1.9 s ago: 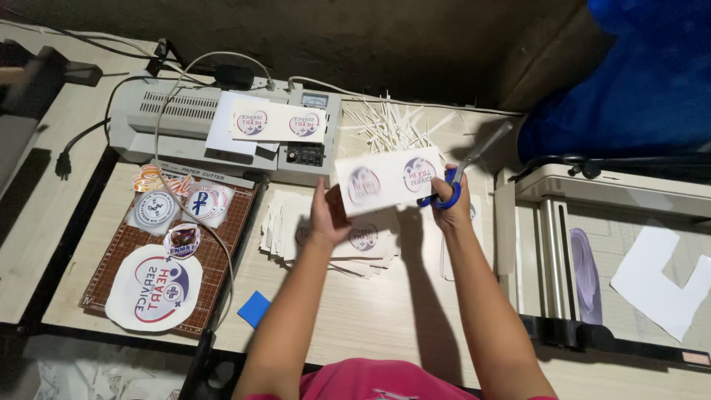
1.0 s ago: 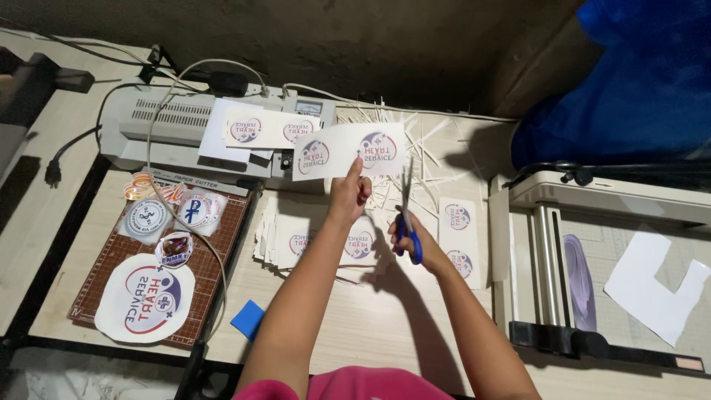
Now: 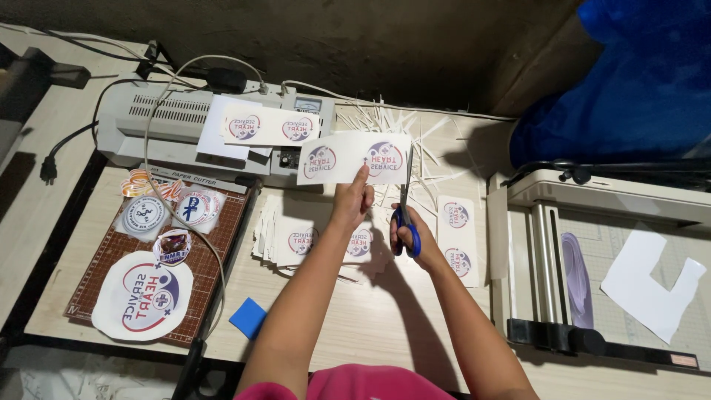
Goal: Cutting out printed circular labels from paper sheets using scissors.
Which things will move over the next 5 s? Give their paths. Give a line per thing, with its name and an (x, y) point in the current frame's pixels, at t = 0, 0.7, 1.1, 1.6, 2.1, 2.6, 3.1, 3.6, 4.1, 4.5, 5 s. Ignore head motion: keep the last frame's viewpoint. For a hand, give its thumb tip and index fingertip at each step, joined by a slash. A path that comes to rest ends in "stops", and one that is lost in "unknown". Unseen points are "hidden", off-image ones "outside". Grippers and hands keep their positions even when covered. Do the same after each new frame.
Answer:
blue-handled scissors: (404, 204) (422, 191) (436, 158) (426, 180) (394, 218) (394, 217) (399, 205) (398, 204) (414, 206) (422, 203) (420, 205)
paper sheet with two heart logos: (353, 158) (389, 195) (398, 204) (373, 148) (367, 126) (370, 128) (379, 138) (378, 140) (391, 151) (399, 166) (398, 184)
left hand: (365, 167)/(368, 167) (386, 212)/(388, 217) (386, 217)/(384, 225) (362, 169)/(362, 176) (353, 149)/(348, 163) (356, 151)/(353, 164) (364, 160)/(360, 171) (366, 162)/(364, 176) (377, 173)/(376, 184) (382, 183)/(379, 197) (381, 199)/(382, 205)
right hand: (401, 229)/(392, 205) (439, 204)/(398, 209) (412, 173)/(424, 153) (411, 190)/(414, 185) (394, 247)/(381, 218) (383, 237)/(384, 223) (388, 221)/(385, 210) (388, 219)/(384, 205) (396, 212)/(396, 196) (405, 198)/(403, 188) (407, 204)/(406, 193)

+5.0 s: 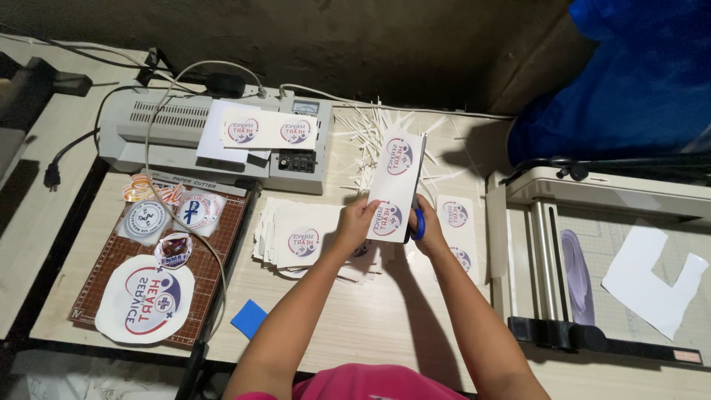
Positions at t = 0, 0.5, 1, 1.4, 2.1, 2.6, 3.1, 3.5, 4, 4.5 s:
blue-handled scissors: (418, 208) (409, 224) (409, 246) (406, 257) stops
paper sheet with two heart logos: (394, 188) (370, 188) (370, 199) (411, 191) (465, 227) (468, 226) (466, 227) (453, 238) stops
left hand: (378, 202)/(380, 208) (358, 205)/(357, 215) (360, 214)/(360, 221) (395, 206)/(395, 213) (453, 238)/(449, 245) (454, 249)/(439, 233) (454, 251)/(448, 237) (337, 228)/(333, 216) (299, 265)/(284, 228) (300, 265)/(285, 228)
right hand: (404, 207)/(404, 196) (399, 241)/(415, 223) (409, 271)/(420, 246) (433, 257)/(438, 245) (471, 232)/(473, 222) (465, 233)/(469, 230) (459, 249)/(470, 237) (391, 255)/(397, 249) (353, 261)/(357, 228) (350, 260)/(357, 233)

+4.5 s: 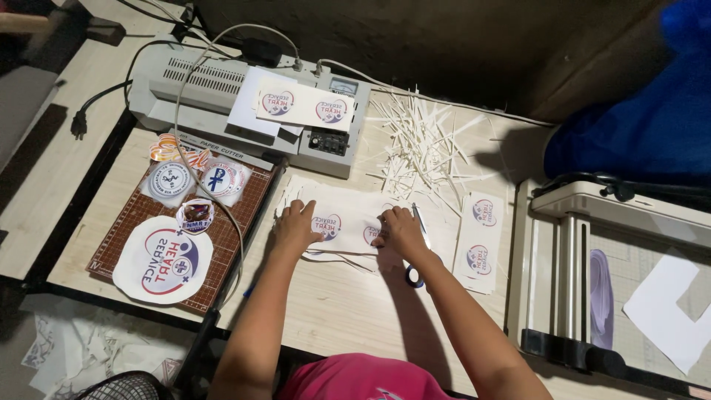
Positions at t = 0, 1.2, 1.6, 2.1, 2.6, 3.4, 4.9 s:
paper sheet with two heart logos: (349, 227) (360, 220) (365, 221) (381, 207) (407, 200) (399, 187) (376, 149)
left hand: (323, 241)/(312, 203) (315, 204)/(314, 204) (314, 203)/(321, 207) (311, 202)/(313, 211) (299, 198)/(298, 199) (400, 211)/(406, 221) (392, 158)/(401, 163)
right hand: (373, 243)/(383, 218) (404, 216)/(409, 214) (415, 211)/(415, 213) (425, 210)/(424, 216) (454, 211)/(450, 212) (463, 191)/(459, 190) (427, 278)/(413, 255)

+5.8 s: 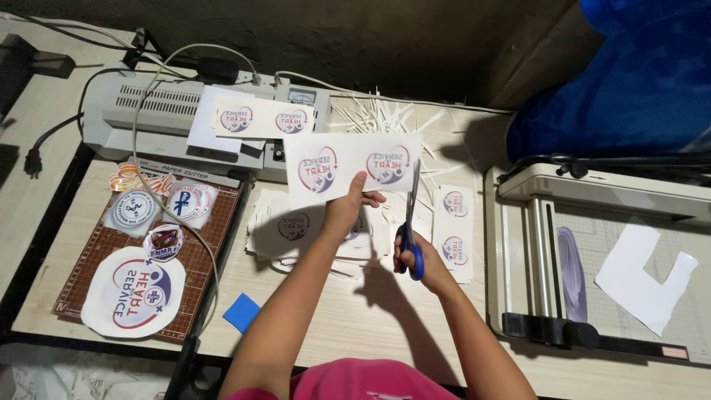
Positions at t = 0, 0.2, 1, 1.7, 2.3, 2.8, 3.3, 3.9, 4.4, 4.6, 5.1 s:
blue-handled scissors: (409, 224) (415, 216) (405, 212) (419, 186) (407, 239) (402, 237) (403, 235) (407, 222) (420, 221) (420, 221) (429, 220)
paper sheet with two heart logos: (352, 167) (363, 175) (356, 178) (385, 218) (363, 137) (375, 135) (375, 134) (387, 146) (397, 160) (399, 160) (406, 172)
left hand: (363, 172)/(373, 177) (369, 179)/(383, 192) (363, 186)/(372, 195) (378, 229)/(371, 236) (350, 162)/(344, 177) (360, 160)/(354, 172) (360, 161)/(357, 174) (369, 171)/(366, 185) (378, 183)/(375, 196) (380, 182)/(380, 194) (386, 193)/(390, 201)
right hand: (400, 253)/(397, 244) (409, 249)/(400, 239) (397, 229)/(396, 235) (396, 212)/(397, 197) (407, 275)/(397, 254) (403, 272)/(391, 257) (392, 264)/(395, 260) (397, 250)/(397, 250) (401, 237)/(401, 238) (400, 239)/(400, 240) (406, 232)/(404, 223)

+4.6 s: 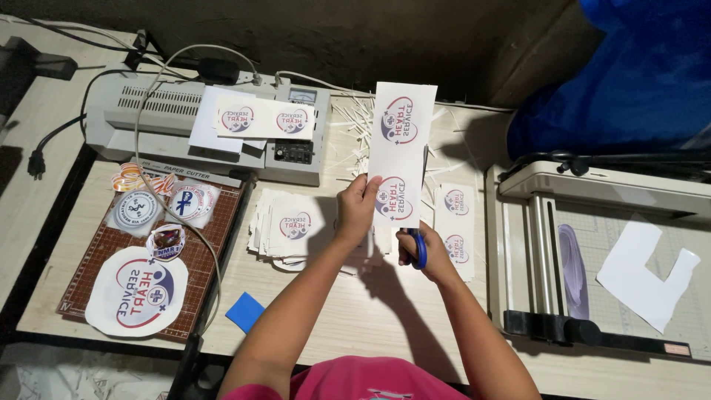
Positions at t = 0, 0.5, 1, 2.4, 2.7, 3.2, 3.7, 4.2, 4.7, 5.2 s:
blue-handled scissors: (420, 218) (429, 216) (433, 214) (429, 184) (454, 183) (438, 206) (415, 212) (417, 212) (413, 215) (419, 207)
paper sheet with two heart logos: (398, 157) (405, 169) (413, 179) (370, 235) (376, 199) (363, 174) (359, 151) (358, 151) (359, 153) (367, 165)
left hand: (380, 179)/(380, 190) (386, 189)/(390, 197) (391, 198)/(388, 210) (348, 236)/(351, 238) (344, 215)/(362, 232) (387, 188)/(389, 204) (383, 166)/(386, 187) (382, 168)/(383, 195) (385, 169)/(380, 195) (388, 182)/(385, 197)
right hand: (400, 235)/(400, 236) (406, 229)/(404, 219) (419, 213)/(412, 201) (416, 211)/(419, 207) (424, 200)/(427, 200) (421, 221)/(423, 216) (413, 244)/(399, 227) (414, 244)/(401, 228) (399, 235)/(404, 239) (406, 230)/(408, 234)

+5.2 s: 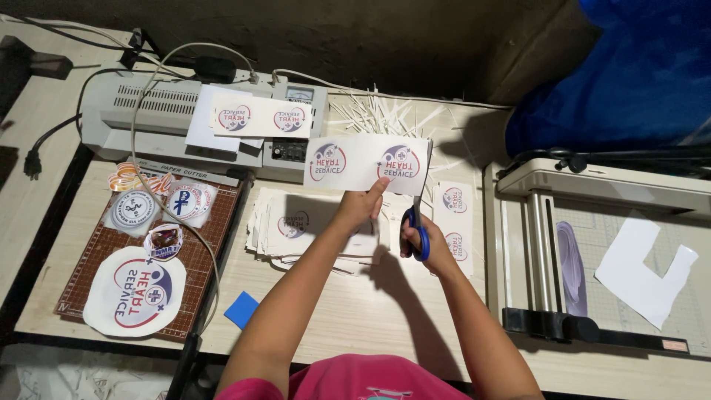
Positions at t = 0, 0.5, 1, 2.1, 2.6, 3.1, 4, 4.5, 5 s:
blue-handled scissors: (418, 204) (419, 207) (428, 180) (393, 228) (392, 224) (398, 216) (412, 210) (418, 208) (423, 207)
paper sheet with two heart logos: (366, 163) (366, 173) (396, 228) (356, 128) (360, 130) (372, 136) (389, 154) (395, 167) (401, 179)
left hand: (387, 180)/(384, 195) (385, 188)/(382, 205) (389, 250)/(388, 250) (349, 153)/(349, 158) (352, 155)/(352, 161) (362, 162)/(363, 170) (377, 179)/(381, 179) (381, 187)/(387, 186) (386, 198)/(392, 196)
right hand: (405, 228)/(407, 232) (407, 223)/(405, 229) (434, 197)/(406, 202) (398, 259)/(381, 247) (384, 247)/(386, 249) (388, 234)/(391, 240) (398, 223)/(398, 228) (404, 212)/(398, 217) (409, 209)/(401, 200)

